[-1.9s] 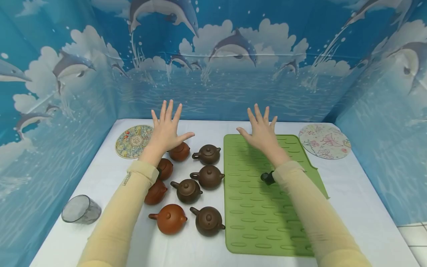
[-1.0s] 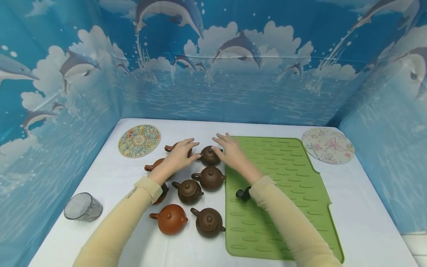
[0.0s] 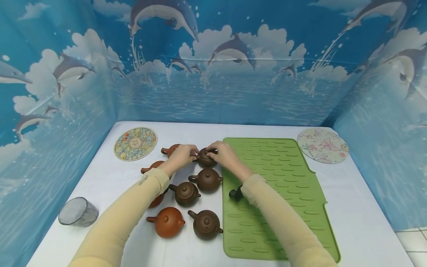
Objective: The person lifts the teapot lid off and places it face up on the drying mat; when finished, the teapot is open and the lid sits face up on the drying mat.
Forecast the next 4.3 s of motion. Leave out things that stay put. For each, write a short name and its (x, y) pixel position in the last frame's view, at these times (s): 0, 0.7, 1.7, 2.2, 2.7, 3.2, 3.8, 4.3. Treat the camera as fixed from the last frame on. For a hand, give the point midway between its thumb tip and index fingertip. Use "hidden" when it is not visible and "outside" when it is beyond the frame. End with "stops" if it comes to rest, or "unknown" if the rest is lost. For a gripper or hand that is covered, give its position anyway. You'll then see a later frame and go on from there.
small dark brown teapot lid: (206, 154) (207, 154) (249, 146) (246, 151) stops
left hand: (203, 156) (204, 157) (204, 156) (204, 155) (204, 155) (204, 154) (204, 154) (201, 169)
right hand: (213, 152) (213, 151) (259, 142) (255, 146) (258, 147) (260, 146) (238, 151) (215, 168)

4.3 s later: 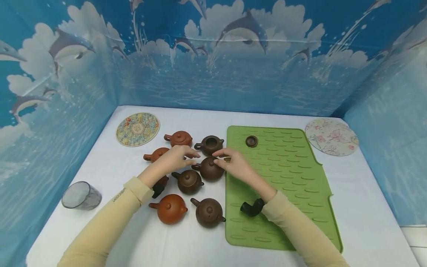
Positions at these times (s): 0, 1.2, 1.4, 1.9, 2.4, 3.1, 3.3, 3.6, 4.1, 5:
brown teapot lid: (211, 165) (211, 164) (212, 164) (227, 155) (254, 155) stops
left hand: (205, 159) (206, 164) (206, 165) (206, 165) (206, 165) (206, 165) (206, 164) (205, 164) (194, 166) (188, 176)
right hand: (220, 158) (216, 163) (216, 162) (238, 153) (264, 151) (268, 154) (270, 154) (269, 154) (254, 153) (196, 171)

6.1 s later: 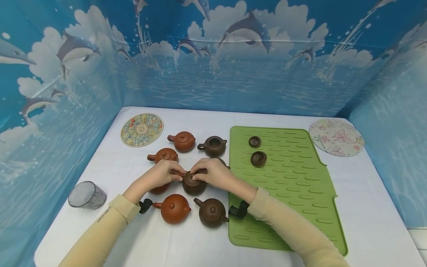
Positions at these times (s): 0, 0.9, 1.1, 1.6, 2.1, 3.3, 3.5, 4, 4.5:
dark brown teapot lid: (193, 178) (243, 169) (255, 172) (263, 179) (261, 183) stops
left hand: (191, 177) (192, 177) (192, 177) (193, 177) (192, 177) (205, 185) (211, 197) (213, 203) (213, 204)
right hand: (198, 176) (251, 167) (262, 168) (272, 174) (270, 177) (263, 173) (249, 181) (220, 204) (216, 211)

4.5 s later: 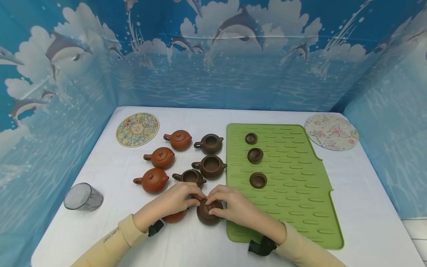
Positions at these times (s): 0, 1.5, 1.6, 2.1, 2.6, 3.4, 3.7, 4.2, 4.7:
dark brown teapot lid: (210, 208) (267, 153) (272, 147) (274, 137) stops
left hand: (210, 202) (210, 203) (210, 203) (210, 203) (210, 203) (209, 200) (196, 196) (171, 202) (167, 204)
right hand: (213, 208) (275, 150) (281, 143) (285, 133) (284, 134) (287, 137) (272, 142) (212, 182) (177, 205)

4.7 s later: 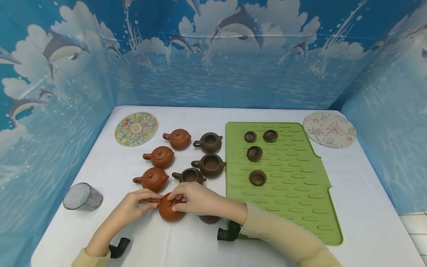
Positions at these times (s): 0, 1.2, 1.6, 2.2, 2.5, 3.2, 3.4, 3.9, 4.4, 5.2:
red clay teapot lid: (171, 204) (171, 207) (182, 200) (239, 170) (266, 157) (281, 154) stops
left hand: (167, 203) (168, 204) (169, 204) (169, 204) (169, 204) (169, 205) (169, 204) (169, 205) (166, 197) (152, 175)
right hand: (177, 204) (177, 203) (192, 194) (245, 167) (275, 155) (294, 149) (293, 149) (293, 148) (292, 146) (187, 156)

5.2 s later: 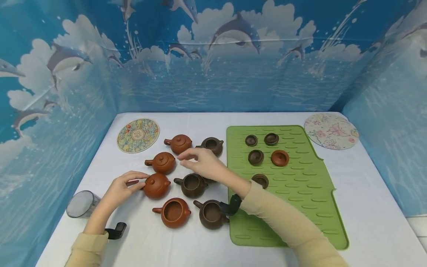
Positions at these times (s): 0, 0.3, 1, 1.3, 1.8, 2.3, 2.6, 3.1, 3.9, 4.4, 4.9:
red clay teapot lid: (154, 182) (154, 182) (153, 183) (154, 183) (161, 180) (227, 174) (256, 179) (289, 176) (286, 183) stops
left hand: (153, 180) (153, 181) (152, 182) (152, 182) (152, 182) (152, 183) (152, 183) (153, 182) (152, 183) (152, 182) (154, 163)
right hand: (187, 160) (163, 174) (156, 182) (156, 181) (169, 174) (233, 171) (263, 174) (300, 171) (297, 175) (297, 171) (261, 152)

